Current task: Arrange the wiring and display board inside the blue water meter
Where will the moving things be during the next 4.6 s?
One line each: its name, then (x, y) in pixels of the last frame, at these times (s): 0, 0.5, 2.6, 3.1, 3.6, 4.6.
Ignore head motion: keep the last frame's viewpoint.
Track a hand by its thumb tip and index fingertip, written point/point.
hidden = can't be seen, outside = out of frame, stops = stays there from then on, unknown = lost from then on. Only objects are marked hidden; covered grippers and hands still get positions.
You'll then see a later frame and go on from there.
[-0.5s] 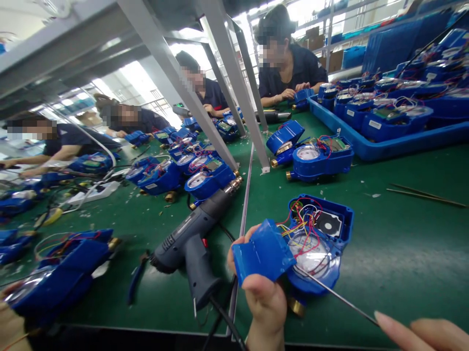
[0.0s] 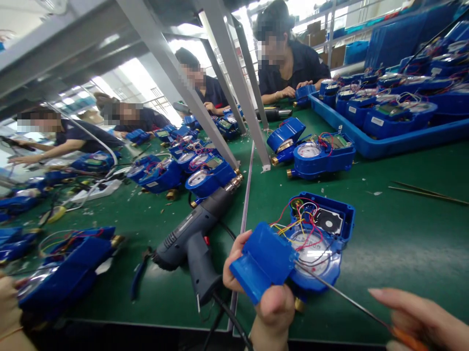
blue display board housing: (264, 260) (276, 281) (254, 253) (249, 260) (264, 271) hidden
orange and green screwdriver: hidden (315, 273) hidden hidden (406, 285) (425, 252)
left hand: (266, 308)/(241, 255) (319, 349)/(258, 290) (227, 255)/(251, 248) (239, 278)/(241, 255) (280, 291)/(246, 271) (306, 316)/(281, 285)

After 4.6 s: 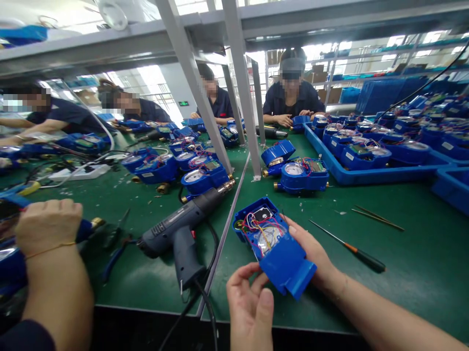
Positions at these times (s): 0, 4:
left hand: (266, 287)/(253, 270) (226, 256)/(231, 238)

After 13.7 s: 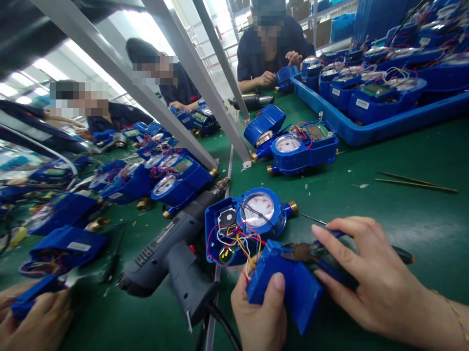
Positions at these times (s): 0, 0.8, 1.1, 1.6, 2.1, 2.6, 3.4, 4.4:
open blue water meter with wires: (245, 222) (245, 222) (245, 222) (245, 222) (245, 235) (245, 239) stops
left hand: (279, 272)/(264, 255) (280, 271)/(268, 260) (280, 273)/(267, 261) (278, 271)/(267, 261) (280, 273)/(267, 264) stops
right hand: (326, 270)/(315, 234) (324, 272)/(311, 239) (325, 273)/(310, 240) (324, 268)/(309, 237) (323, 272)/(308, 241) (324, 273)/(308, 251) (326, 270)/(311, 240) (324, 272)/(308, 248)

